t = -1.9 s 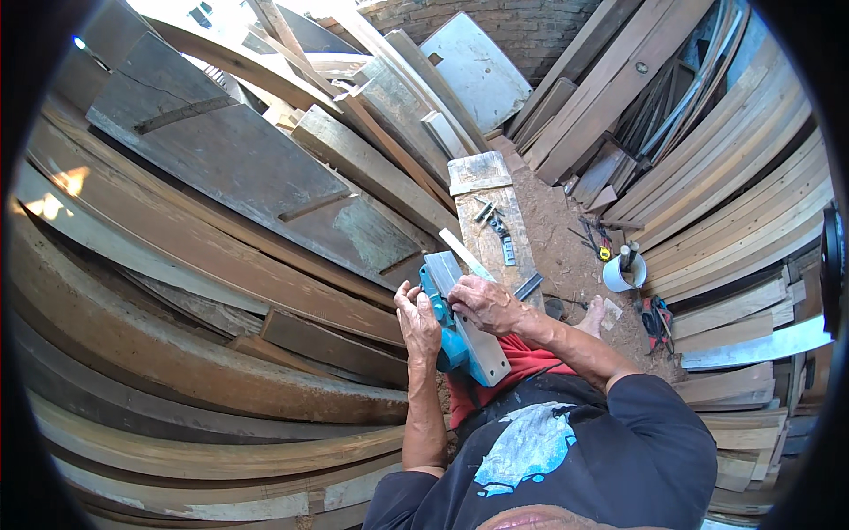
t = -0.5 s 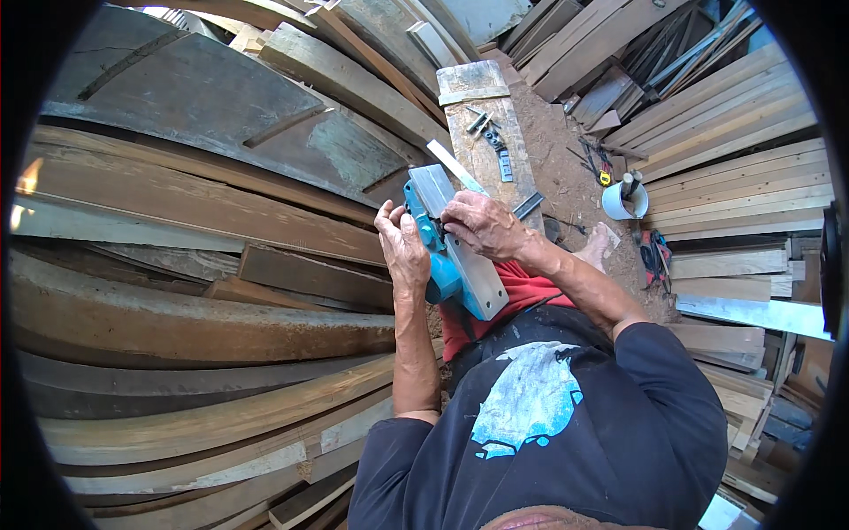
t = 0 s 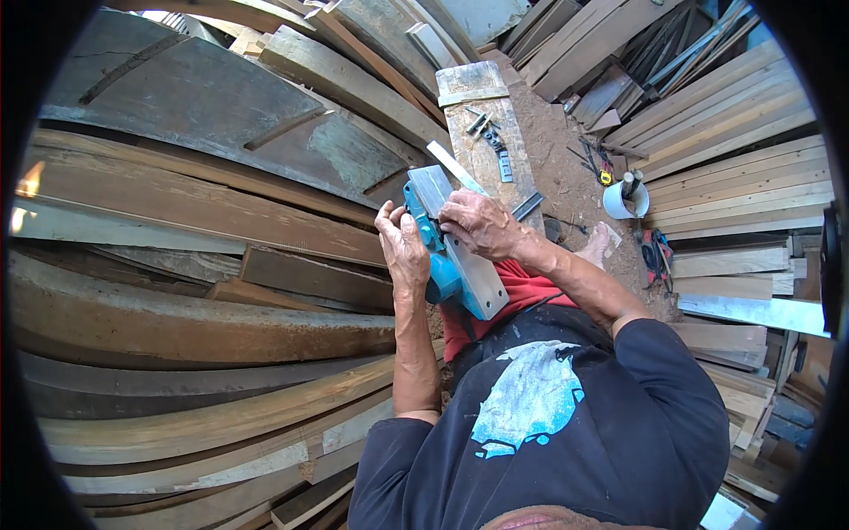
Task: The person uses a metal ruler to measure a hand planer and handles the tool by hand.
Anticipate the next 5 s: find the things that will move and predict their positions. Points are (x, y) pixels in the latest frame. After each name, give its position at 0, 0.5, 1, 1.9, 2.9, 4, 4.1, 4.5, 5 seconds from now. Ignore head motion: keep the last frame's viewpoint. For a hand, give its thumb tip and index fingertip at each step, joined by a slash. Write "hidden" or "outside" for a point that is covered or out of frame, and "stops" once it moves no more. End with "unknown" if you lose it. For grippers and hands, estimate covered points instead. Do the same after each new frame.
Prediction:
teal electric hand planer: (450, 244) (443, 244) (445, 238) (443, 241) (446, 235) (442, 212) (435, 212) stops
metal ruler (try square) with dark handle: (466, 179) (466, 179) (488, 184) (578, 235) (506, 218) (605, 198) (580, 278) (480, 261) (441, 279)
right hand: (446, 228)/(445, 220) (530, 185)/(537, 173) (526, 193)/(527, 191) (531, 222)/(550, 225) (484, 223)/(475, 223) (548, 218)/(533, 229) (537, 209)/(521, 222) (471, 271)/(466, 293) (449, 298)/(448, 321)

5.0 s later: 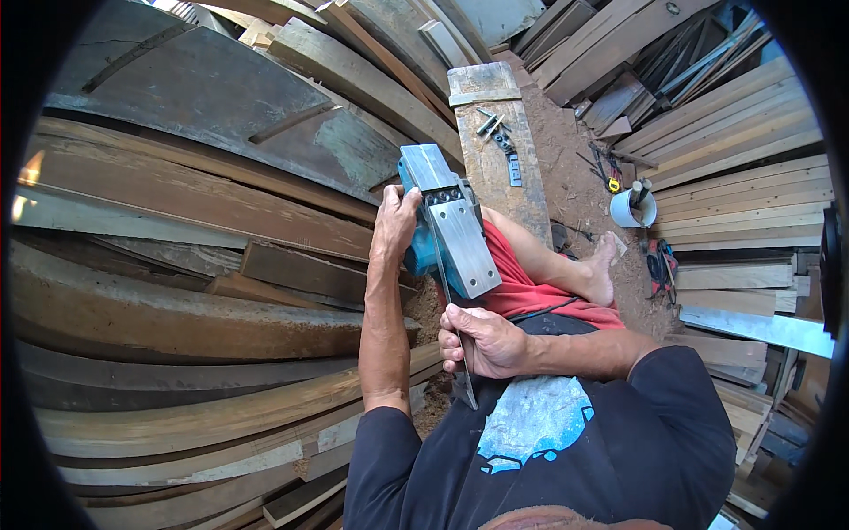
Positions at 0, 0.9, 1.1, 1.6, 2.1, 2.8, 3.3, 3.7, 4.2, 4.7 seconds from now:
metal ruler (try square) with dark handle: (446, 289) (446, 284) (448, 286) (451, 285) (452, 285) (529, 202) (526, 221) (524, 215) stops
left hand: (413, 189)/(407, 190) (394, 189)/(410, 196) (397, 188)/(410, 186) (400, 187)/(408, 196) (395, 187)/(412, 193) (421, 201)/(403, 196) stops
right hand: (452, 305)/(450, 328) (453, 299)/(452, 322) (456, 299)/(454, 324) (460, 299)/(461, 322) (461, 295)/(459, 319) (555, 232)/(544, 222) (558, 235)/(536, 209) (551, 228)/(533, 202) (557, 226)/(534, 203) (551, 219)/(534, 201)

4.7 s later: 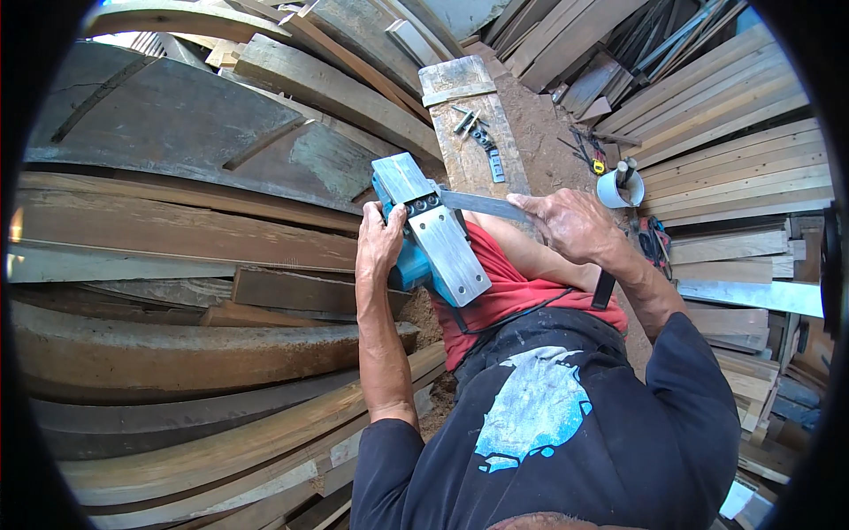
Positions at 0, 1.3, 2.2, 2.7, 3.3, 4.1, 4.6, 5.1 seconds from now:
metal ruler (try square) with dark handle: (508, 211) (521, 183) (508, 208) (542, 280) stops
right hand: (537, 216)/(518, 198) (543, 187)/(530, 167) (516, 209)/(518, 200) (439, 209)/(438, 203) stops

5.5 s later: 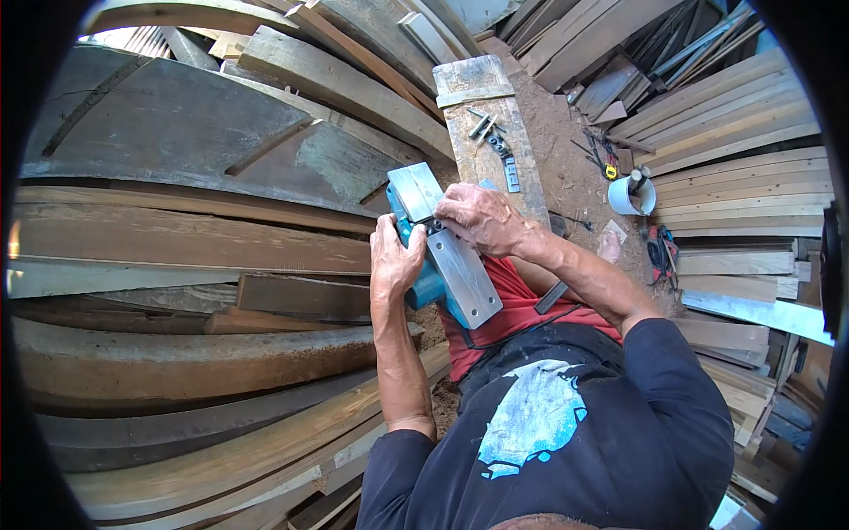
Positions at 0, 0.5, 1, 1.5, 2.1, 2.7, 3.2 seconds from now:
metal ruler (try square) with dark handle: (492, 188) (492, 188) (492, 188) (492, 188) (492, 188) (492, 188) (534, 233)
left hand: (421, 229)/(396, 219) (423, 228)/(398, 217) (423, 228)/(398, 218) (401, 226)/(409, 222) (403, 224)/(409, 221) (398, 223)/(397, 217) (414, 223)/(394, 218)
right hand: (445, 222)/(443, 214) (441, 226)/(442, 217) (442, 225)/(442, 215) (430, 234)/(427, 224) (430, 232)/(429, 222) (427, 231)/(426, 221) (553, 280)/(539, 269)

